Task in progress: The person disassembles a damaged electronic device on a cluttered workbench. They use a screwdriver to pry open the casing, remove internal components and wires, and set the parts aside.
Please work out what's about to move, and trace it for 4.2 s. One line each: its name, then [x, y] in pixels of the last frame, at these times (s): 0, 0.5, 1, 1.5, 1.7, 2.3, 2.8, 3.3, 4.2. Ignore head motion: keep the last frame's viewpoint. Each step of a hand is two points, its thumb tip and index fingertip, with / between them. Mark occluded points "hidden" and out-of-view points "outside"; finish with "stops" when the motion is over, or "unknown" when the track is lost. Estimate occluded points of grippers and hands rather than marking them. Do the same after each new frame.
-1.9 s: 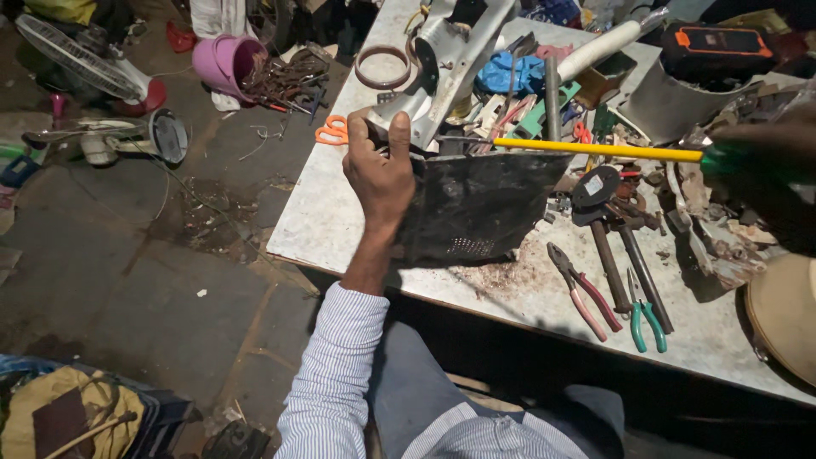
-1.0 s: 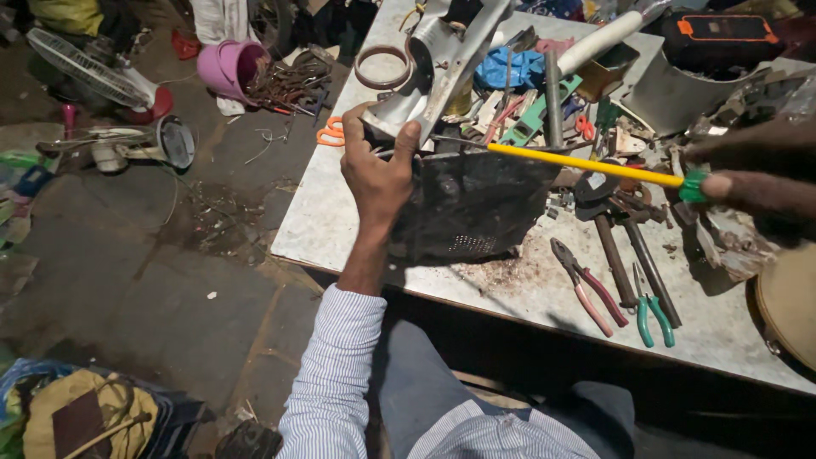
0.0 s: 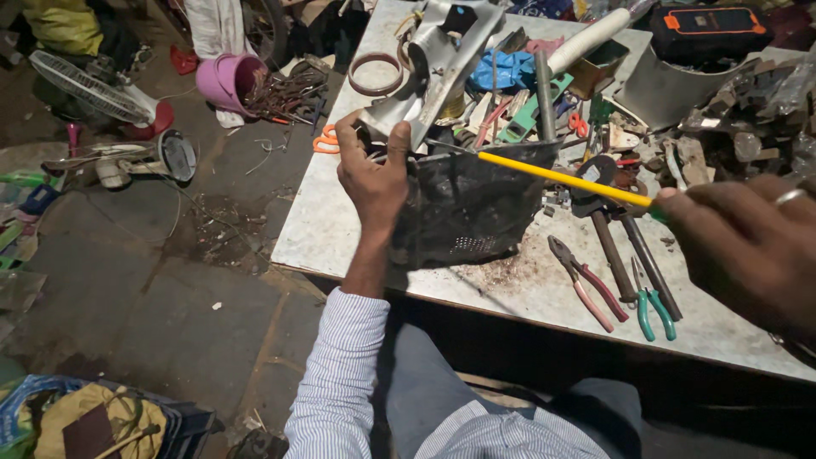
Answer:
long yellow screwdriver with green handle: [597, 189] [584, 204] [584, 198] [584, 201] [585, 191] [589, 181] [596, 183] [594, 183] [680, 213]
bent silver metal bracket with wires: [433, 74] [425, 74] [440, 74] [431, 77] [431, 75] [425, 74] [430, 67] [429, 95] [419, 108]
left hand: [404, 124]/[367, 114] [381, 127]/[362, 136] [390, 125]/[372, 130] [380, 122]/[361, 134] [379, 124]/[361, 135] [377, 122]/[365, 133] [381, 121]/[375, 121] [386, 123]/[376, 118] [374, 116]/[369, 117]
right hand: [682, 242]/[663, 201] [663, 251]/[651, 221] [669, 239]/[659, 216] [655, 262]/[644, 201] [658, 247]/[665, 199] [668, 219]/[664, 195] [672, 207]/[671, 205] [677, 216]/[670, 205] [714, 279]/[723, 272]

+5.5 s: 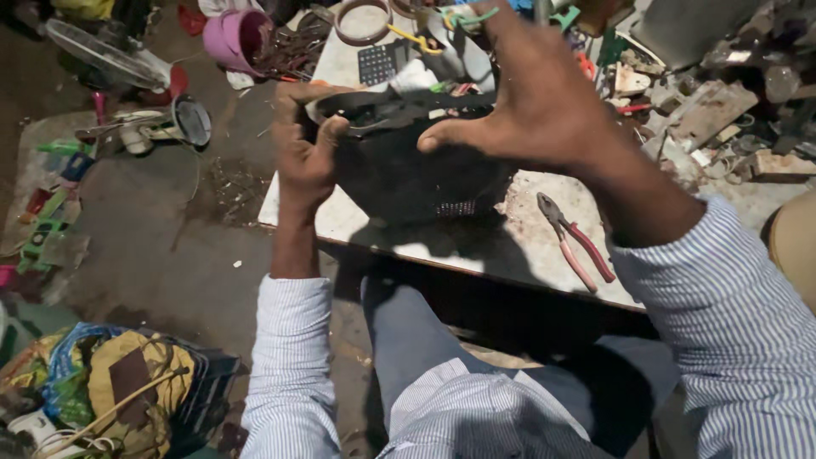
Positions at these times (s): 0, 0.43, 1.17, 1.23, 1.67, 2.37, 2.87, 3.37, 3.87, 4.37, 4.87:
dented black device casing: [421, 168] [425, 162] [428, 171] [430, 171] [430, 176] [429, 173] [406, 174] [439, 187] [435, 177] stops
bent silver metal bracket with wires: [427, 87] [421, 62] [412, 37] [405, 37] [456, 83] [367, 42] [369, 73] [424, 65] [420, 68] [418, 76] [404, 62]
left hand: [346, 115]/[329, 94] [322, 114]/[334, 110] [308, 123]/[327, 124] [308, 122]/[327, 126] [302, 122]/[319, 128] [306, 117]/[317, 124] [307, 111]/[320, 120] [309, 111]/[322, 122] [306, 115]/[322, 128] [305, 113]/[320, 126] [309, 109]/[323, 115]
right hand: [436, 127]/outside [453, 67]/outside [450, 44]/outside [443, 39]/outside [475, 91]/[522, 7] [389, 35]/outside [406, 95]/outside [481, 50]/[503, 7] [443, 25]/[449, 26] [436, 35]/[442, 58] [451, 32]/outside

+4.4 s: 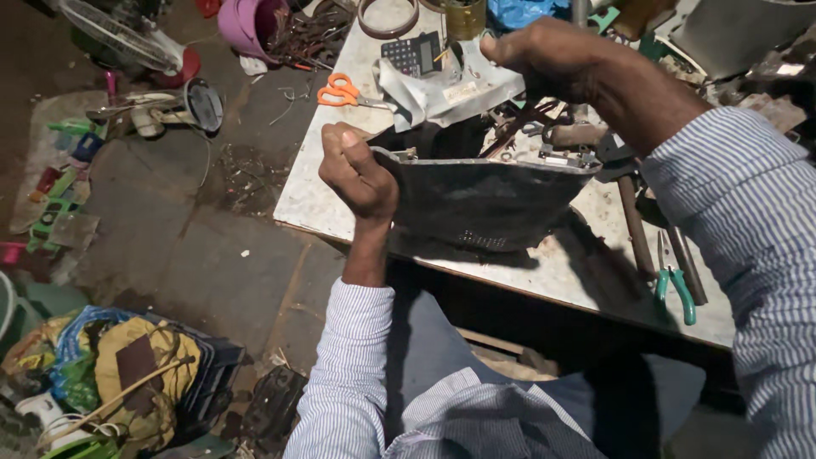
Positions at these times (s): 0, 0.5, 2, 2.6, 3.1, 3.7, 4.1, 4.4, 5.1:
dented black device casing: [479, 198] [476, 198] [484, 204] [489, 195] [485, 187] [492, 186] [488, 185] [495, 178] [494, 179]
bent silver metal bracket with wires: [459, 87] [454, 78] [480, 92] [496, 96] [501, 87] [500, 84] [495, 87] [485, 84] [489, 85]
left hand: [346, 129]/[359, 142] [350, 125]/[363, 130] [405, 132]/[414, 104] [413, 116]/[428, 75] [424, 132]/[427, 46] [447, 110]/[432, 44] [436, 103]/[421, 48] stops
right hand: [483, 45]/[484, 68] [511, 48]/[537, 6] [529, 67]/[553, 1] [549, 66]/[581, 30] [556, 61]/[559, 57] [550, 58]/[556, 72] [576, 77]/[579, 93] [755, 222]/[777, 211] [741, 311]/[758, 306]

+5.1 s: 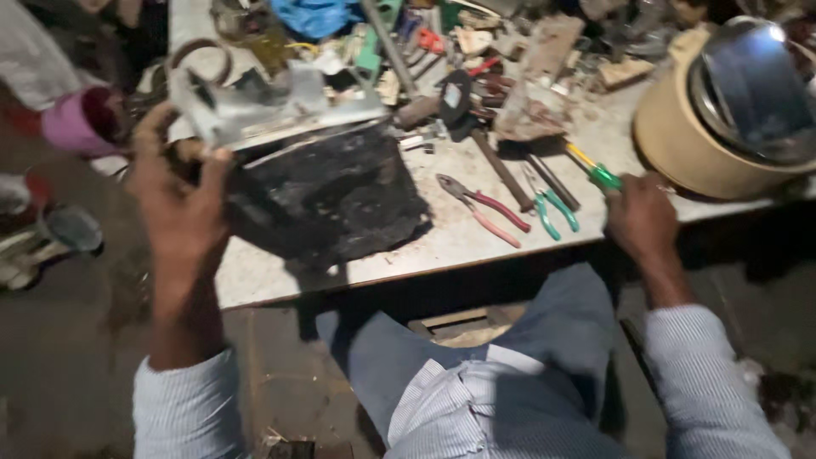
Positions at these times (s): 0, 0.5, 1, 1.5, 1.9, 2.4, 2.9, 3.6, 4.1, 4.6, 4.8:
long yellow screwdriver with green handle: [576, 153] [582, 157] [613, 218] [458, 243] [416, 228] [395, 186] [331, 152] [472, 108] [439, 141] stops
dented black device casing: [325, 191] [327, 193] [326, 192] [336, 203] [341, 204] [341, 203] [340, 198] [335, 197] [332, 200] [323, 195] [325, 197]
bent silver metal bracket with wires: [268, 112] [275, 112] [265, 121] [251, 127] [240, 128] [243, 128] [249, 128] [250, 129] [249, 131] [228, 127] [236, 120]
left hand: [222, 151]/[182, 112] [223, 148]/[181, 110] [218, 148]/[189, 115] [239, 159]/[207, 131] [236, 155]/[194, 125] [228, 152]/[214, 137] [224, 130]/[180, 133] [194, 137]/[196, 139] [192, 143]/[190, 141] [183, 145]/[185, 145] [193, 140]/[189, 141]
right hand: [610, 194]/[620, 184] [604, 193]/[609, 183] [652, 271]/[650, 244] [566, 302]/[539, 266] [509, 294]/[472, 254] [492, 254]/[460, 216] [452, 206]/[401, 163] [537, 156]/[530, 134] [452, 113]/[444, 87] [292, 123]/[284, 98] [290, 115]/[282, 92]

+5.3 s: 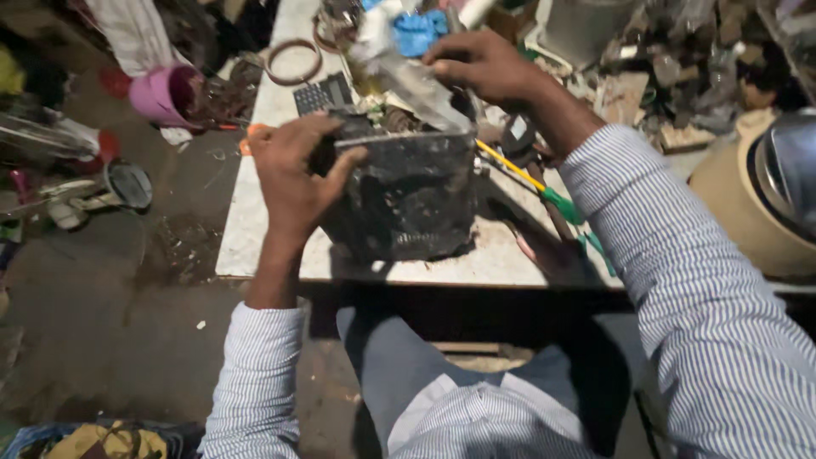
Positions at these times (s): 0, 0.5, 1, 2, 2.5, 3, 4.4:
dented black device casing: [402, 194] [392, 235] [390, 319] [390, 225] [397, 228] stops
bent silver metal bracket with wires: [408, 77] [528, 109] [549, 151] [591, 180] [574, 186] [553, 193] [528, 220]
left hand: [362, 156]/[335, 126] [356, 229]/[320, 191] [342, 376]/[337, 292] [394, 300]/[398, 282] [437, 323]/[422, 294] [531, 272]/[500, 235] [515, 279]/[517, 267]
right hand: [435, 69]/[427, 63] [567, 104]/[569, 93] [586, 158]/[585, 150] [602, 182]/[572, 184] [615, 183]/[558, 172] [593, 203]/[525, 190] [533, 242]/[517, 235]

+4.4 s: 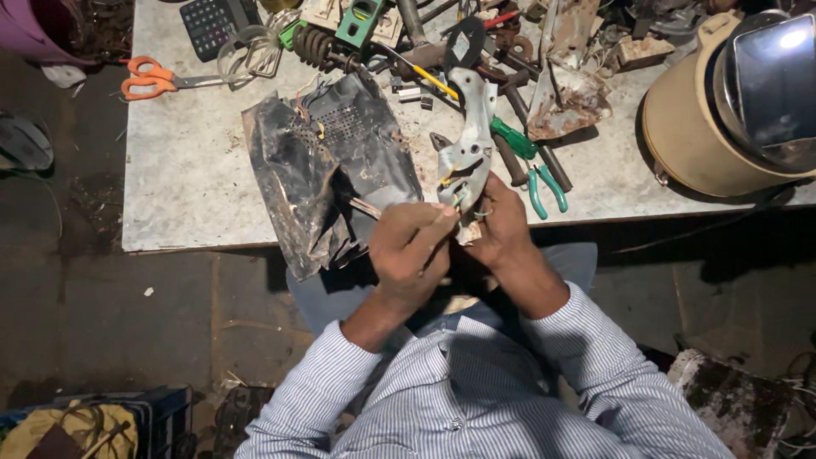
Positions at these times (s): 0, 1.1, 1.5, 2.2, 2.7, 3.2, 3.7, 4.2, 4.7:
bent silver metal bracket with wires: [467, 150] [432, 167] [229, 159] [256, 148] [274, 179] [278, 188] [303, 192] stops
rusty bent metal plate: [567, 74] [567, 74] [567, 74] [593, 64] [593, 59] [579, 52] [585, 70] [633, 63] [602, 75]
left hand: [451, 224]/[451, 211] [368, 193]/[392, 193] [207, 218]/[218, 224] [217, 205]/[221, 209] [229, 246]/[232, 253] [238, 253]/[242, 258] [260, 253]/[270, 247] [268, 244]/[276, 244] [277, 249]/[275, 245]
right hand: [478, 173]/[459, 167] [469, 215]/[459, 207] [479, 215]/[478, 202] [590, 115]/[587, 127] [588, 105]/[603, 90] [524, 122]/[534, 112] [510, 141]/[512, 132] [661, 95]/[656, 93] [613, 149]/[608, 132]

